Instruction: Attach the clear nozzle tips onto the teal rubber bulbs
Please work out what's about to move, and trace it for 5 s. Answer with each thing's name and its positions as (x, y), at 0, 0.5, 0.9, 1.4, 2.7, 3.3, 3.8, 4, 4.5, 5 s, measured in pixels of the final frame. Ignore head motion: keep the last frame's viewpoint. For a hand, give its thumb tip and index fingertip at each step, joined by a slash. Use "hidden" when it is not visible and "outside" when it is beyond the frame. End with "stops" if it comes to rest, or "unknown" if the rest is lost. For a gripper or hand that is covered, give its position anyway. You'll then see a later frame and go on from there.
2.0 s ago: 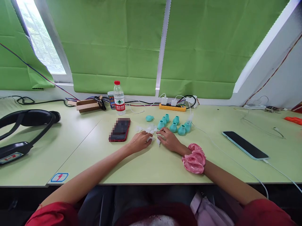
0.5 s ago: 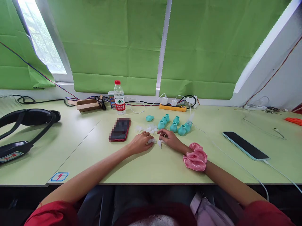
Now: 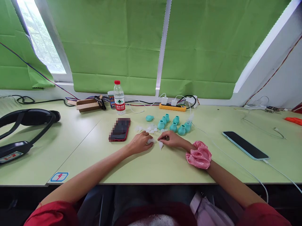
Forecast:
right hand: (162, 141)/(158, 141) (163, 143)/(159, 143) (160, 140)/(157, 138) (158, 140)/(155, 140) stops

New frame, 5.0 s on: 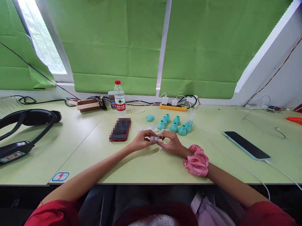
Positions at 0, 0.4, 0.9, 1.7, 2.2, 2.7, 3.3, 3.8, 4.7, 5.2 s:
teal rubber bulb: (174, 127) (174, 127) (174, 127) (174, 127) (173, 128) (168, 124) (165, 134) (164, 135) (164, 139) (165, 139)
clear nozzle tip: (154, 138) (154, 140) (154, 142) (153, 140) (150, 133) (149, 131) (154, 132) (154, 134) (155, 138) (156, 140)
left hand: (157, 142)/(157, 138) (156, 141)/(156, 139) (155, 138)/(156, 141) (157, 143)/(155, 139) (151, 137)/(154, 130) (151, 135)/(150, 129) (153, 133)/(153, 130) (154, 136)/(155, 132) (158, 140)/(155, 136) (160, 143)/(158, 140)
right hand: (158, 143)/(156, 138) (157, 144)/(156, 139) (157, 145)/(158, 143) (165, 131)/(165, 125) (172, 128)/(173, 124) (168, 127)/(171, 123) (162, 138)/(160, 132) (162, 139)/(161, 133) (160, 142)/(160, 138) (160, 146)/(160, 143)

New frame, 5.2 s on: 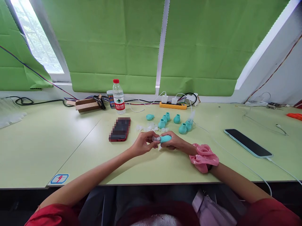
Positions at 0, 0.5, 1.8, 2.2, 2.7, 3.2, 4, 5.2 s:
teal rubber bulb: (166, 139) (168, 141) (166, 138) (166, 139) (166, 141) (167, 140) (175, 126) (172, 129)
clear nozzle tip: (157, 139) (161, 142) (157, 136) (158, 138) (158, 140) (158, 138) (173, 121) hidden
clear plastic cap: hidden (144, 128) (151, 135) (154, 137) (155, 140) (155, 137) (172, 120) hidden
left hand: (161, 143)/(159, 140) (146, 127)/(148, 127) (152, 137)/(151, 133) (153, 137)/(154, 135) (154, 140)/(155, 138) (155, 137)/(155, 136) (148, 135)/(144, 134) (153, 138)/(152, 137)
right hand: (161, 146)/(161, 143) (163, 148)/(163, 147) (160, 141)/(158, 135) (160, 142)/(158, 137) (160, 143)/(159, 139) (159, 140)/(159, 141) (172, 123)/(173, 121) (167, 131)/(168, 124)

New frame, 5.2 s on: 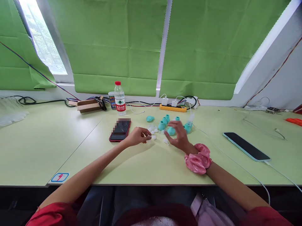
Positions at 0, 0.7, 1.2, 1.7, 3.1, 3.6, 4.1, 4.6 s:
left hand: (152, 139)/(151, 138) (145, 131)/(145, 131) (146, 135)/(146, 137) (150, 137)/(151, 136) (153, 142)/(158, 141) (155, 139)/(157, 137) (157, 146)/(158, 143) (156, 146)/(158, 141)
right hand: (166, 133)/(167, 125) (158, 144)/(157, 141) (158, 141)/(156, 136) (157, 145)/(155, 142) (156, 143)/(155, 141) (156, 144)/(152, 138) stops

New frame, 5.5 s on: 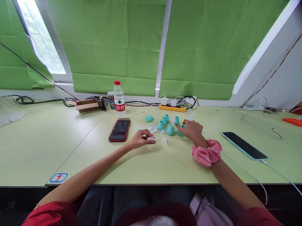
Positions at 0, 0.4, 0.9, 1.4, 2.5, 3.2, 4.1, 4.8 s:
teal rubber bulb: (181, 131) (180, 129) (175, 127) (164, 139) (163, 142) (164, 145) (166, 137) (165, 139)
clear nozzle tip: (151, 139) (151, 137) (154, 137) (155, 138) (156, 141) (157, 145) (159, 134) (157, 136)
left hand: (155, 142)/(155, 139) (153, 141)/(153, 136) (153, 139)/(154, 135) (153, 139)/(156, 137) (156, 144)/(158, 139) (158, 149)/(162, 144) (152, 142)/(156, 136) (151, 137)/(151, 132)
right hand: (178, 125)/(184, 125) (179, 134)/(183, 128) (172, 130)/(174, 123) (162, 142)/(161, 139) (162, 145)/(162, 143) (163, 152)/(166, 150) (159, 140)/(161, 140) (160, 141)/(159, 135)

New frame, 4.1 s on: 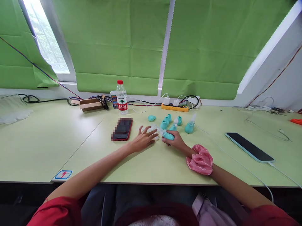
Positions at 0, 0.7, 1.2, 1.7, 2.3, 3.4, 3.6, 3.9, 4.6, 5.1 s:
teal rubber bulb: (168, 136) (168, 138) (167, 140) (172, 135) (182, 127) (183, 131) stops
clear nozzle tip: (162, 133) (160, 136) (158, 138) (163, 132) (182, 121) (184, 125) stops
clear plastic cap: hidden (154, 133) (156, 136) (158, 130) (181, 118) (185, 122) stops
clear nozzle tip: hidden hidden hidden hidden (158, 130) (158, 133) (157, 136) (157, 140) (157, 142) (158, 143)
left hand: (154, 141)/(158, 136) (153, 136)/(154, 132) (154, 139)/(154, 135) (155, 132)/(155, 128) (149, 136)/(149, 132) (152, 135)/(155, 131) (155, 137)/(157, 133) (154, 136)/(156, 134) (153, 137)/(157, 134) (151, 135)/(154, 131)
right hand: (162, 139)/(164, 140) (163, 140)/(162, 134) (161, 143)/(160, 137) (165, 137)/(165, 132) (180, 123)/(183, 122) (160, 141)/(157, 131) (160, 141)/(156, 134) (160, 143)/(158, 139) (159, 146)/(159, 143) (160, 147)/(160, 144)

